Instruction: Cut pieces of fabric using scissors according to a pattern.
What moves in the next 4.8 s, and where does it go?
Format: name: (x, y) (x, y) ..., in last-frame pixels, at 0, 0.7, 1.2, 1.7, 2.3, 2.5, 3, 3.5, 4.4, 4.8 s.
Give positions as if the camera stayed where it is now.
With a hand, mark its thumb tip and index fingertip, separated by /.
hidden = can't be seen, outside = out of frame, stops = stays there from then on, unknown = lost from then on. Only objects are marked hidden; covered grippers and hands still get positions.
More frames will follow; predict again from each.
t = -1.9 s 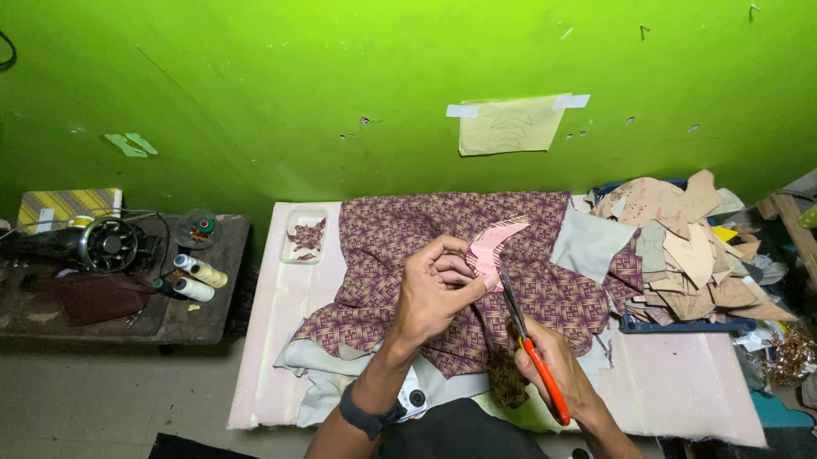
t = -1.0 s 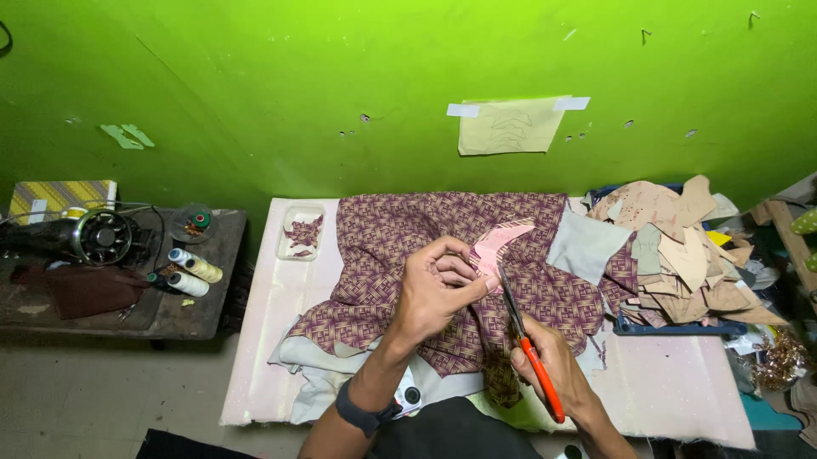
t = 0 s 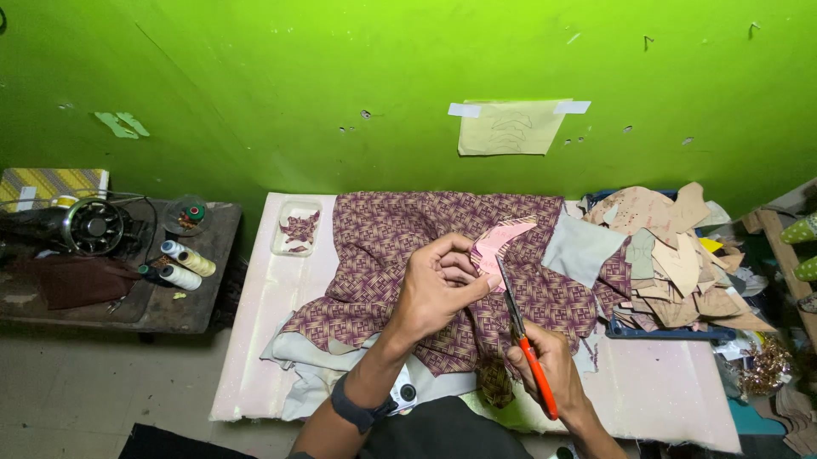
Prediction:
orange-handled scissors: (522, 335) (527, 339) (529, 337) (532, 336) (531, 341) (532, 342) (537, 345) (536, 342) (562, 328) (570, 318)
pink pattern piece with striped fabric: (490, 250) (502, 264) (507, 263) (514, 267) (505, 272) (509, 273) (521, 276) (519, 276) (478, 329) (488, 302)
left hand: (493, 279)/(480, 257) (502, 281)/(496, 278) (505, 278)/(500, 274) (513, 283)/(503, 285) (503, 280)/(498, 260) (501, 274)/(497, 268) (514, 281)/(510, 274) (510, 278)/(507, 271) (476, 329)/(474, 321) (486, 301)/(486, 297)
right hand: (504, 346)/(510, 344) (515, 359)/(518, 348) (523, 359)/(513, 350) (528, 357)/(515, 351) (526, 364)/(520, 357) (528, 364)/(520, 357) (537, 371)/(517, 359) (536, 366)/(518, 355) (517, 343)/(535, 338) (521, 328)/(540, 324)

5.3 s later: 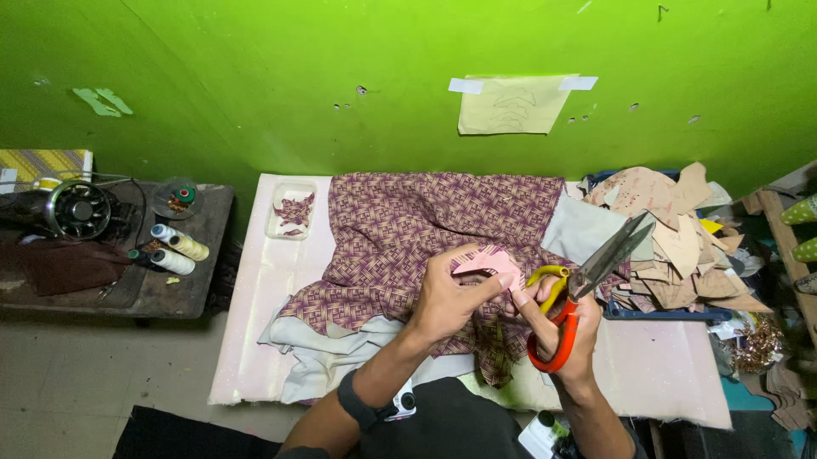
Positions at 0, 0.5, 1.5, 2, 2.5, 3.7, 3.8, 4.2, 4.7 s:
orange-handled scissors: (571, 296) (560, 292) (575, 293) (552, 300) (542, 347) (545, 313) (547, 322) (548, 363) (540, 372)
pink pattern piece with striped fabric: (493, 261) (495, 262) (503, 265) (490, 294) (470, 249) (470, 315) (462, 309) (440, 284) (440, 306)
left hand: (504, 277)/(506, 265) (505, 285)/(504, 272) (474, 263)/(455, 236) (488, 302)/(490, 289) (465, 248)/(466, 242) (485, 312)/(491, 305) (478, 303)/(483, 297) (463, 274)/(470, 274) (464, 305)/(471, 307)
right hand: (522, 295)/(542, 298) (513, 298)/(531, 301) (521, 300)/(541, 300) (510, 320)/(530, 314) (520, 357)/(528, 352) (506, 323)/(518, 311) (513, 335)/(524, 323) (537, 372)/(551, 377) (558, 392)/(548, 391)

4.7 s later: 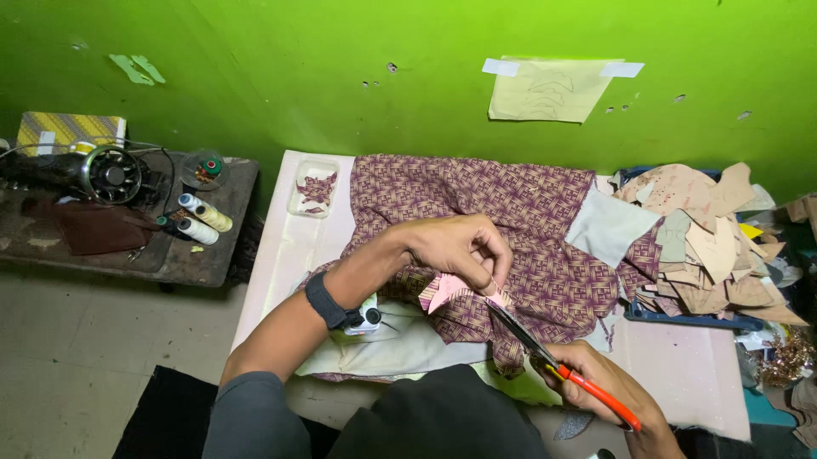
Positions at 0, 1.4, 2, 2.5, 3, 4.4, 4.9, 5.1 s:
pink pattern piece with striped fabric: (460, 289) (458, 297) (460, 299) (460, 297) (464, 298) (471, 312) stops
left hand: (485, 290)/(491, 294) (487, 305)/(490, 309) (489, 304)/(491, 306) (490, 301)/(494, 307) (492, 301)/(498, 307) (507, 315)/(502, 316) (508, 321)/(500, 322) (507, 319)/(503, 325)
right hand: (573, 387)/(561, 387) (568, 390)/(558, 389) (567, 389)/(556, 390) (567, 392)/(560, 389) (570, 393)/(569, 394) (581, 401)/(570, 397) stops

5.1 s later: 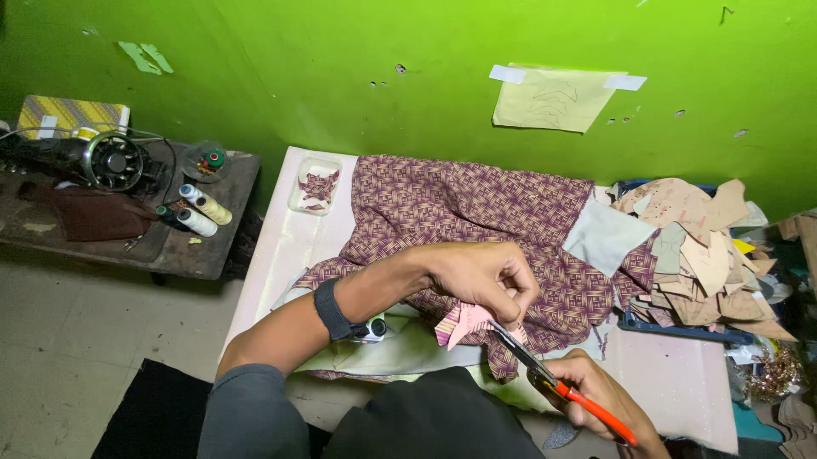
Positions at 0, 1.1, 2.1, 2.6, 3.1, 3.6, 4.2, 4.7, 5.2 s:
orange-handled scissors: (557, 384) (554, 383) (553, 381) (568, 359) (560, 288) (560, 282) (558, 333) (568, 364) (575, 379)
pink pattern piece with striped fabric: (475, 319) (483, 330) (485, 335) (468, 245) (504, 269) (515, 274) (475, 251) (482, 291) (483, 337)
left hand: (510, 322)/(506, 327) (520, 335)/(513, 334) (521, 342)/(520, 345) (489, 231)/(489, 230) (508, 251)/(512, 242) (518, 262)/(521, 250) (464, 243)/(482, 213) (486, 278)/(513, 267) (485, 323)/(524, 334)
right hand: (582, 409)/(570, 402) (580, 412)/(547, 402) (540, 399)/(563, 396) (565, 399)/(559, 364) (518, 291)/(527, 273) (518, 285)/(533, 278) (553, 351)/(542, 338) (578, 384)/(557, 370) (587, 415)/(554, 378)

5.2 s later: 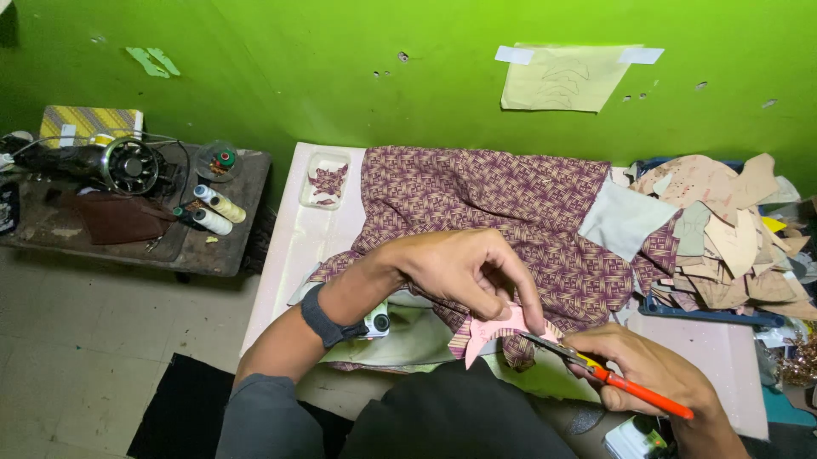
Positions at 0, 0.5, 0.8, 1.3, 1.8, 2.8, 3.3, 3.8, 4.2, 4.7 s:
orange-handled scissors: (592, 367) (585, 373) (578, 374) (576, 371) (574, 375) (581, 367) (604, 276) (604, 279) (637, 272) (608, 250)
pink pattern piece with striped fabric: (495, 326) (493, 330) (496, 332) (497, 332) (502, 339) (497, 254) (530, 266) (534, 270) (488, 239) (519, 269)
left hand: (496, 313)/(537, 322) (502, 322)/(537, 333) (506, 323)/(540, 334) (507, 322)/(544, 330) (513, 330)/(547, 342) (502, 262)/(530, 247) (522, 257)/(544, 237) (515, 259)/(531, 240) (482, 235)/(488, 203) (516, 259)/(518, 220)
right hand: (605, 403)/(572, 367) (597, 407)/(576, 376) (589, 408)/(569, 376) (595, 406)/(564, 366) (596, 412)/(564, 378) (602, 424)/(568, 347) (551, 281)/(576, 285) (544, 273)/(570, 272) (577, 272)/(609, 267) (554, 253)/(581, 253)

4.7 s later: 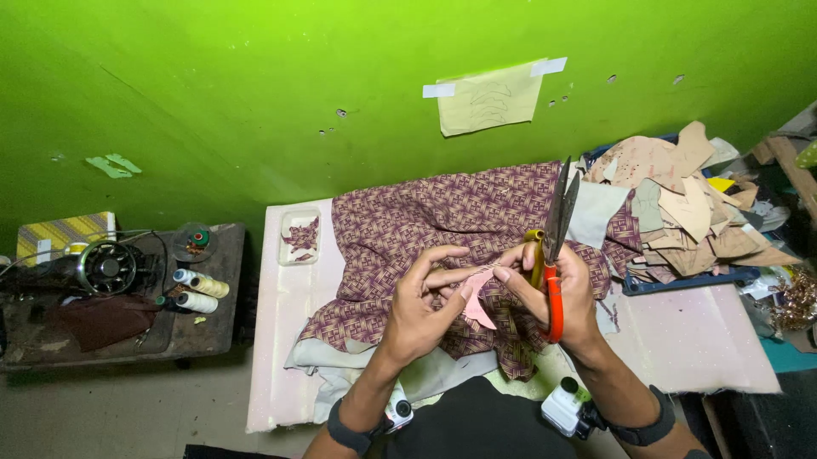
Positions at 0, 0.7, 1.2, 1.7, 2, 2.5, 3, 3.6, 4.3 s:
orange-handled scissors: (550, 260) (548, 270) (562, 277) (527, 301) (513, 316) (500, 317) (499, 315) (500, 314) (509, 315)
pink pattern piece with striped fabric: (475, 296) (462, 265) (470, 250) (440, 237) stops
left hand: (468, 287)/(463, 250) (466, 264)/(464, 254) (488, 280)/(488, 260) (462, 255)/(465, 246) (464, 259)/(467, 248) (465, 264)/(466, 255) stops
right hand: (504, 273)/(527, 268) (504, 288)/(524, 282) (509, 280)/(529, 277) (504, 315)/(510, 305) (502, 332)/(500, 328) (484, 335)/(492, 327) (482, 333)/(490, 323) (489, 337)/(497, 330) (495, 346)/(510, 332)

